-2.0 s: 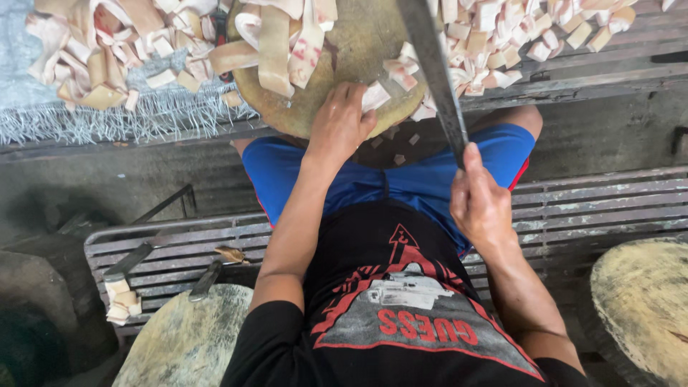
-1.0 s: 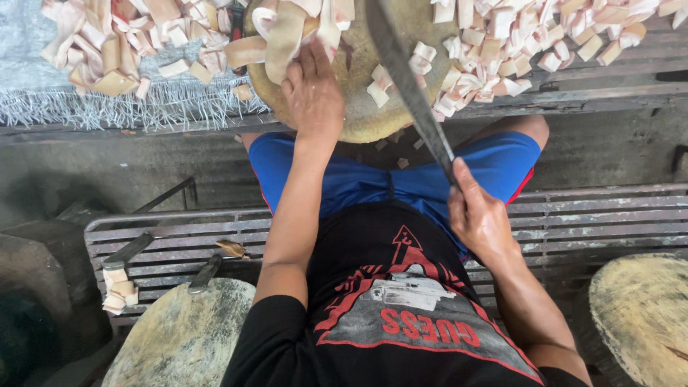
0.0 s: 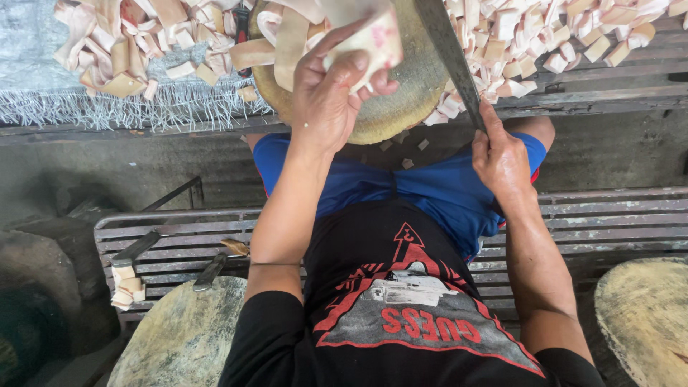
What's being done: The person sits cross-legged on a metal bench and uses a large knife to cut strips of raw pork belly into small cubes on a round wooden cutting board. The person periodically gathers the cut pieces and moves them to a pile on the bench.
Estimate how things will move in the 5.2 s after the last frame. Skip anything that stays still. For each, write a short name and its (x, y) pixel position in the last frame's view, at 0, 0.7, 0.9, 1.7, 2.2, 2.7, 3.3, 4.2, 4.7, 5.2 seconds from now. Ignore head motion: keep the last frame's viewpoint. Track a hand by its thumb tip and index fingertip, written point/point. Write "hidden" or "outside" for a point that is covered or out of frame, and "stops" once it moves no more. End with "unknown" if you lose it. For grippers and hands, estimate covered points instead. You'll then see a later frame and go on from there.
large knife: (454, 59) (391, 75) (371, 77) (470, 77) (527, 90) (481, 83) (426, 75) (418, 82) (423, 79) (412, 86)
pork strip with red stamp: (368, 43) (339, 131) (339, 132) (393, 98) (397, 95) (393, 93) (393, 95) (398, 91) (404, 84) (399, 87)
left hand: (362, 55)/(368, 22) (326, 167)/(326, 160) (330, 168)/(329, 161) (367, 131)/(369, 118) (355, 124)/(363, 116) (355, 124)/(361, 110) (363, 124)/(370, 111) (372, 114)/(379, 104) (380, 103)/(393, 93) (386, 102)/(390, 95)
right hand: (482, 136)/(486, 101) (447, 163)/(447, 129) (435, 163)/(428, 131) (486, 159)/(498, 126) (499, 171)/(519, 144) (478, 169)/(497, 142) (462, 173)/(467, 136) (458, 175)/(466, 141) (462, 170)/(470, 137) (457, 178)/(462, 142)

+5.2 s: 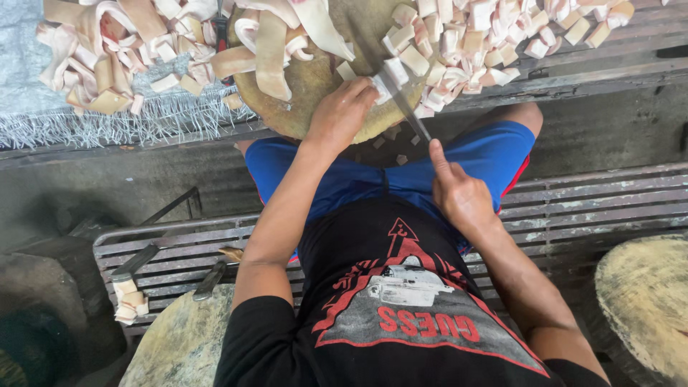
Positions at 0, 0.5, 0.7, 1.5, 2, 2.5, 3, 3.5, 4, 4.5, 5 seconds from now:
large knife: (392, 86) (375, 131) (430, 47) (450, 71) (482, 83) (453, 77) (435, 73) (396, 85) (409, 85) (399, 89) (406, 82)
pale pork strip with notched end: (321, 28) (321, 28) (321, 28) (310, 33) (391, 98) (388, 100) (381, 105) (375, 104) (372, 110) (349, 128) (353, 118)
left hand: (368, 103)/(372, 96) (257, 64)/(249, 67) (292, 39)/(274, 30) (289, 5)/(278, 4) (365, 119)/(372, 91) (370, 113)/(370, 92) (371, 113)/(368, 92) (374, 113)/(368, 91) (367, 127)/(359, 109) (343, 159)/(337, 135) (352, 143)/(349, 131)
right hand: (444, 175)/(445, 139) (457, 194)/(445, 165) (489, 117)/(480, 91) (479, 153)/(484, 120) (492, 162)/(512, 130) (476, 164)/(489, 131) (467, 162)/(477, 131) (446, 177)/(446, 144) (452, 175)/(452, 146) (441, 180)/(442, 150) (439, 173)/(441, 139)

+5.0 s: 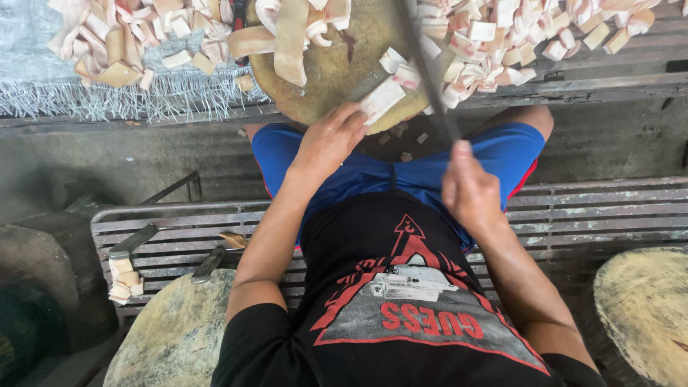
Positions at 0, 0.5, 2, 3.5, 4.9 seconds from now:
large knife: (425, 73) (388, 96) (487, 13) (480, 68) (468, 73)
tan-skinned pork strip: (290, 41) (290, 41) (331, 51) (386, 94) (381, 95)
left hand: (363, 133)/(362, 121) (372, 125)/(370, 116) (318, 57)/(323, 28) (363, 115)/(360, 94) (368, 105)/(361, 90)
right hand: (451, 168)/(456, 134) (440, 173)/(437, 142) (504, 63)/(508, 24) (489, 155)/(507, 126) (482, 162)/(499, 137)

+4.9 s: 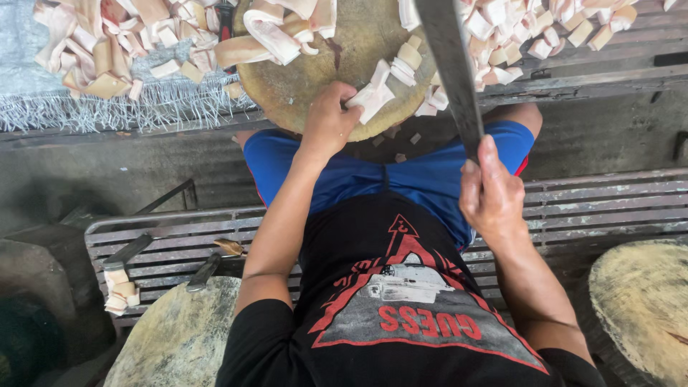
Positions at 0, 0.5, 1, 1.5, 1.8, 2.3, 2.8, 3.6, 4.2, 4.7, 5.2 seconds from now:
large knife: (456, 75) (439, 81) (385, 90) (425, 22) (436, 29) (467, 63) (426, 68) (404, 87) (401, 74) (386, 87) (382, 84)
curled pink pork strip: (272, 38) (272, 38) (272, 38) (265, 13) (284, 18) (385, 87) (383, 99) (385, 99) (377, 99) (369, 110) (375, 86)
left hand: (358, 109)/(351, 94) (359, 110)/(347, 100) (274, 69)/(260, 57) (279, 32)/outside (279, 40)/(283, 3) (367, 118)/(368, 87) (361, 124)/(358, 104) (366, 120)/(366, 97) (373, 119)/(365, 97) (367, 131)/(360, 109) (376, 141)/(363, 131)
right hand: (472, 164)/(487, 139) (459, 170)/(475, 144) (445, 183)/(444, 152) (471, 89)/(462, 54) (475, 95)/(471, 60) (486, 140)/(498, 107) (467, 165)/(471, 133) (454, 178)/(444, 140) (454, 171)/(454, 135) (444, 178)/(442, 147) (443, 176)/(442, 145)

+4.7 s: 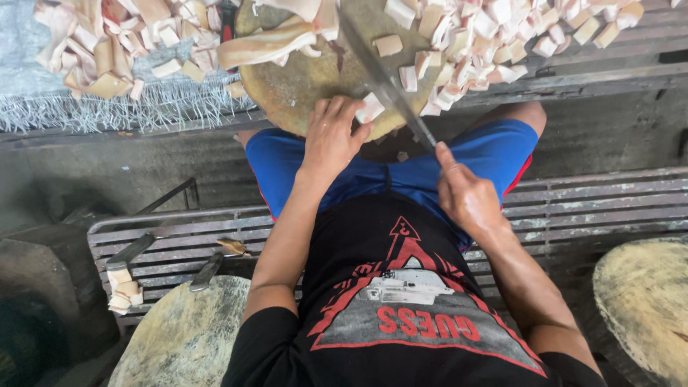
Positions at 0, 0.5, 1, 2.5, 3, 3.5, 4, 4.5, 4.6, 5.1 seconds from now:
large knife: (387, 86) (383, 83) (406, 28) (448, 28) (462, 35) (444, 36) (403, 58) (547, 45) (433, 46) (466, 49)
curled pink pork strip: (370, 109) (375, 84) (375, 84) hidden hidden hidden hidden hidden hidden hidden
long tan pork strip: (264, 46) (264, 46) (264, 46) (358, 58) (364, 81) (361, 85) (375, 82) (381, 68) (381, 71) (384, 74)
left hand: (368, 130)/(361, 107) (377, 140)/(363, 131) (358, 113)/(351, 109) (341, 46)/(348, 36) (363, 82)/(369, 74) (365, 78)/(369, 72) (374, 93)/(364, 65) (346, 101)/(348, 71) (349, 102)/(349, 72) (361, 98)/(361, 74)
right hand: (444, 178)/(443, 146) (444, 176)/(443, 144) (476, 111)/(464, 78) (464, 119)/(480, 83) (484, 140)/(504, 106) (475, 140)/(485, 98) (449, 155)/(450, 117) (503, 147)/(537, 123) (463, 152)/(469, 120) (471, 150)/(484, 117)

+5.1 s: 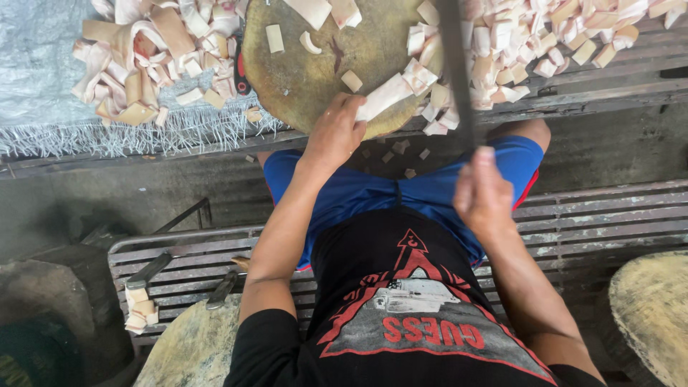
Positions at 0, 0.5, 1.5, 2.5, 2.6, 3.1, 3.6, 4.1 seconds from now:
large knife: (457, 75) (508, 75) (491, 83) (446, 15) (446, 19) (468, 44) (503, 74) (494, 73)
wide pinkish pork strip: (310, 11) (310, 11) (310, 11) (303, 5) (302, 11) (382, 53) (395, 103) (396, 105)
left hand: (362, 121)/(361, 99) (371, 117)/(370, 95) (379, 120)/(371, 98) (286, 15)/outside (287, 19)/outside (373, 95)/(367, 74) (358, 135)/(373, 105) (365, 129)/(373, 115)
right hand: (467, 168)/(477, 138) (479, 162)/(503, 135) (474, 176)/(478, 158) (479, 85)/(479, 43) (471, 85)/(473, 44) (484, 106)/(495, 70) (494, 160)/(521, 133) (489, 160)/(512, 129)

